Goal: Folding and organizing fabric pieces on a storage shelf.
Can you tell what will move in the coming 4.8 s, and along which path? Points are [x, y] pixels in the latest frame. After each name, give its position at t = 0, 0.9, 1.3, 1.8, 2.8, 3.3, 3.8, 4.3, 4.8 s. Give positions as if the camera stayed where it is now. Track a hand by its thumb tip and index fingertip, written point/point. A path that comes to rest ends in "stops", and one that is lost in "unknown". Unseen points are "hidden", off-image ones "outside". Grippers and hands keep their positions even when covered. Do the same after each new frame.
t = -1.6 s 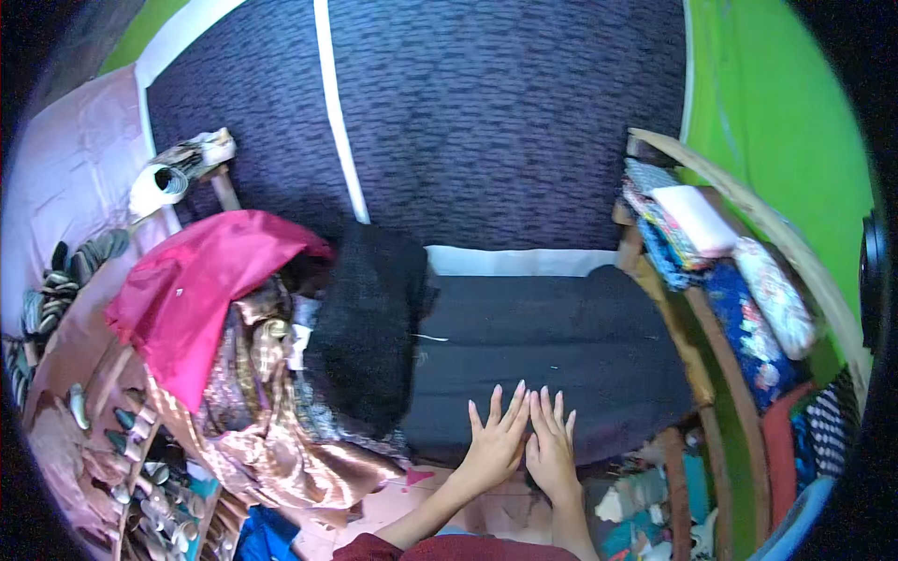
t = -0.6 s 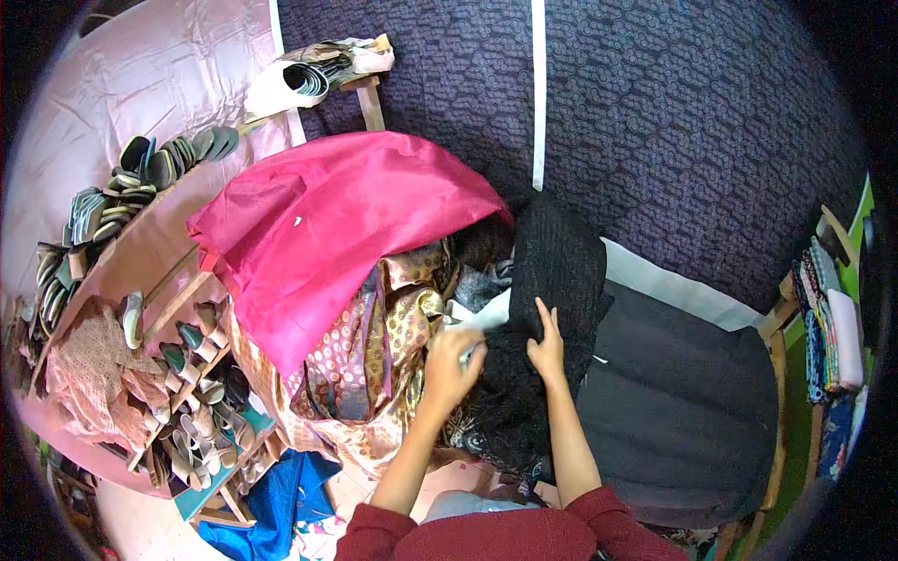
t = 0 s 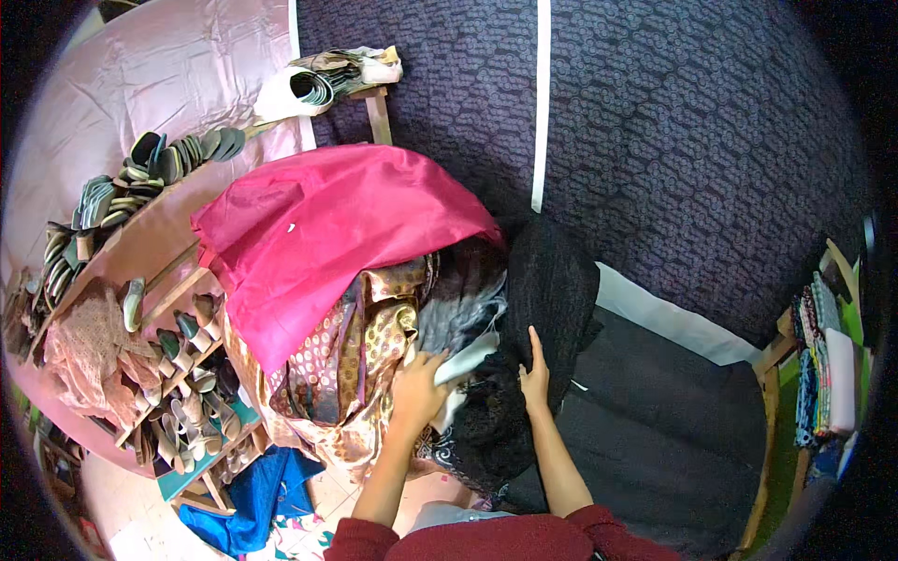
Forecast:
gray patterned fabric with cream backing: [460, 323] [425, 400] [392, 415] [364, 448] [590, 557] outside outside outside outside
left hand: [446, 380]/[444, 355] [369, 438]/[364, 417] [338, 446]/[334, 436] [311, 471]/[305, 460] [553, 519]/[553, 504] [539, 539]/[540, 520] [507, 520]/[498, 502] [512, 539]/[506, 521] [524, 553]/[522, 530]
right hand: [521, 366]/[533, 326] [453, 370]/[484, 325] [425, 398]/[428, 361] [423, 424]/[422, 402] outside/[666, 532] outside/[666, 554] outside outside outside

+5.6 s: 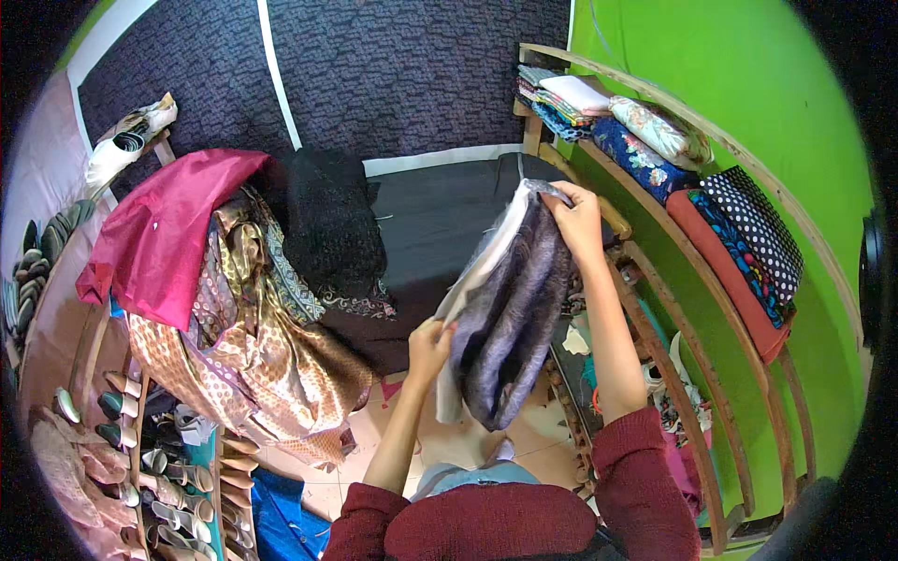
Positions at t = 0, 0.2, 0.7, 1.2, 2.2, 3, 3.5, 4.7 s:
gray patterned fabric with cream backing: [505, 302] [492, 309] [429, 352] [447, 332] [485, 342] [471, 368] [468, 390] [454, 409]
left hand: [454, 326]/[450, 329] [446, 305]/[444, 324] [420, 260]/[423, 286] [402, 296]/[393, 287] [476, 405]/[478, 364] [451, 338]/[451, 352] [482, 373]/[477, 357] [448, 373]/[450, 359]
right hand: [543, 193]/[542, 191] [535, 222]/[533, 205] [457, 347]/[462, 336] [498, 311]/[504, 291] [510, 296]/[499, 293] [498, 335]/[499, 311] [483, 359]/[476, 330] [454, 378]/[456, 374]

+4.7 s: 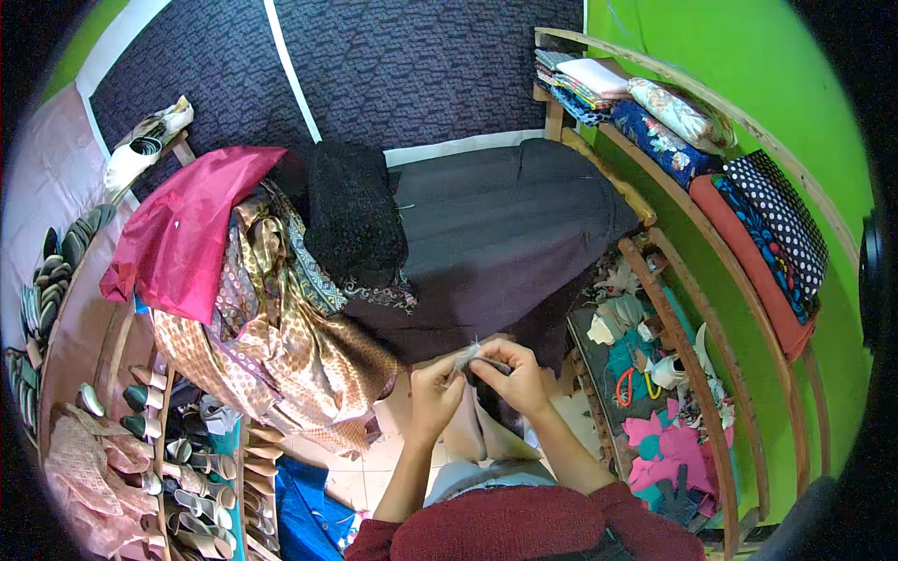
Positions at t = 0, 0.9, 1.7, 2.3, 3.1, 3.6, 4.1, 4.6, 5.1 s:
gray patterned fabric with cream backing: [471, 400] [421, 375] [338, 369] [334, 367] [440, 345] [453, 314] [444, 318] [469, 321] [472, 373]
left hand: [466, 364]/[469, 350] [359, 272]/[374, 281] [221, 221]/[249, 222] [124, 276]/[138, 269] [245, 302]/[249, 321] [274, 295]/[278, 310] [270, 284]/[274, 300] [377, 269]/[383, 288] [461, 321]/[461, 331]
right hand: [471, 369]/[474, 364] [461, 393]/[462, 399] [408, 412]/[412, 391] [494, 368]/[485, 365] [609, 240]/[605, 240] [615, 247]/[614, 249] [613, 241]/[618, 244] [537, 261]/[541, 260] [469, 317]/[473, 317]

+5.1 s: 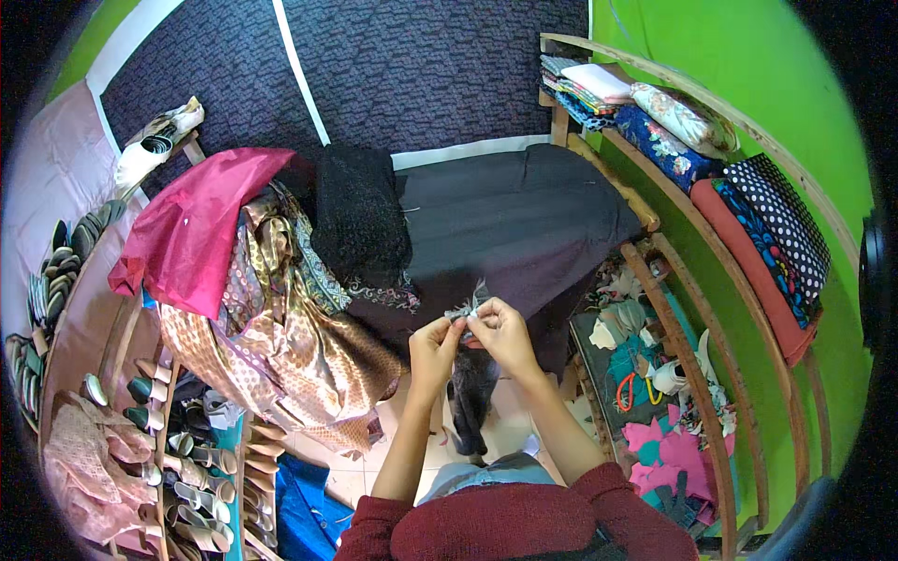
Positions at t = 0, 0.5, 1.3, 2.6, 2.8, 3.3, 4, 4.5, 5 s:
gray patterned fabric with cream backing: [471, 372] [475, 386] [388, 363] [397, 351] [405, 350] [416, 341] [497, 305] [495, 232] [485, 180]
left hand: [462, 320]/[462, 330] [436, 361]/[449, 353] [341, 295]/[340, 288] [306, 278]/[310, 274] [308, 278]/[312, 274] [319, 264]/[324, 259] [398, 256]/[388, 268] [419, 170]/[423, 171] [412, 98]/[416, 101]
right hand: [470, 317]/[475, 317] [504, 340]/[502, 327] [422, 451]/[423, 425] [496, 388]/[484, 381] [504, 374]/[499, 364] [515, 373]/[517, 353] [580, 245]/[583, 227] [577, 158]/[574, 155] [518, 94]/[515, 87]

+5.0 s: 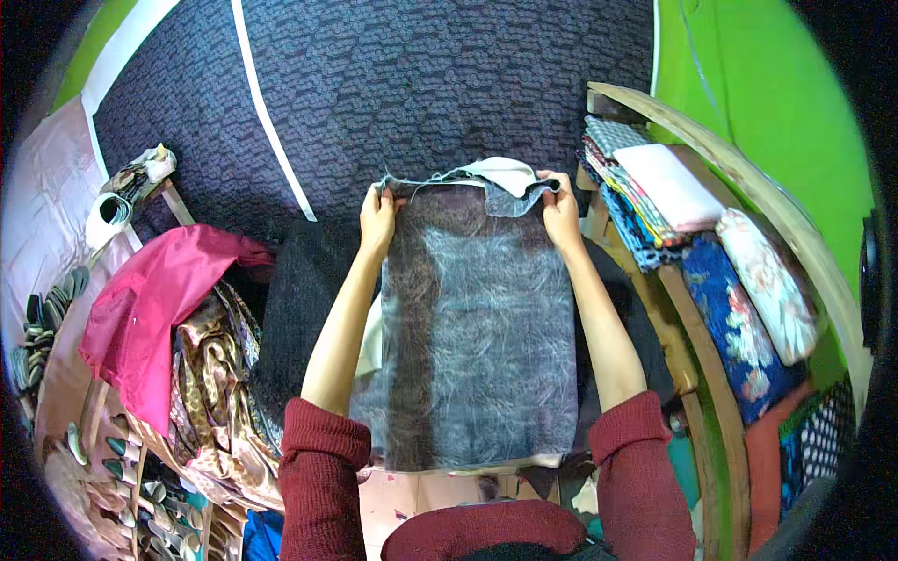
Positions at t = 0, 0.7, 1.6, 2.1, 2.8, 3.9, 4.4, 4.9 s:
gray patterned fabric with cream backing: [477, 323] [476, 318] [486, 371] [493, 371] [492, 376] [492, 376] [493, 323] [487, 177]
left hand: [388, 186]/[396, 189] [401, 287]/[404, 287] [403, 453]/[427, 439] [410, 372]/[397, 362] [412, 335]/[390, 317] [441, 316]/[433, 305] [440, 254]/[435, 250] [426, 150]/[422, 143]
right hand: [546, 188]/[544, 177] [548, 259]/[543, 251] [592, 428]/[569, 423] [561, 342]/[565, 343] [540, 314]/[561, 318] [534, 303]/[543, 311] [534, 250]/[535, 243] [546, 153]/[548, 149]

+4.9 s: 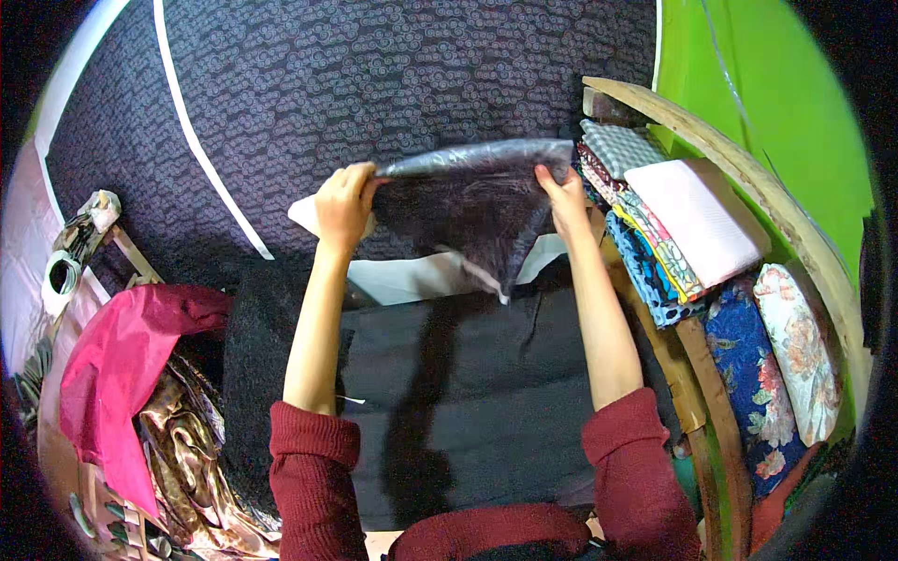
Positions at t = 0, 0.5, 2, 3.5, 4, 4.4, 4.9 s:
gray patterned fabric with cream backing: [460, 208] [475, 380] [487, 403] [486, 404] [485, 404] [476, 465] [484, 443]
left hand: [378, 179]/[372, 170] [416, 456]/[425, 445] [404, 468]/[404, 450] [437, 503]/[450, 462] [418, 481]/[445, 463] [426, 534]/[429, 524] [404, 423]/[394, 424]
right hand: [535, 169]/[536, 162] [578, 431]/[542, 421] [426, 496]/[420, 455] [502, 495]/[491, 457] [528, 475]/[501, 461] [542, 529]/[516, 523] [503, 398]/[505, 387]

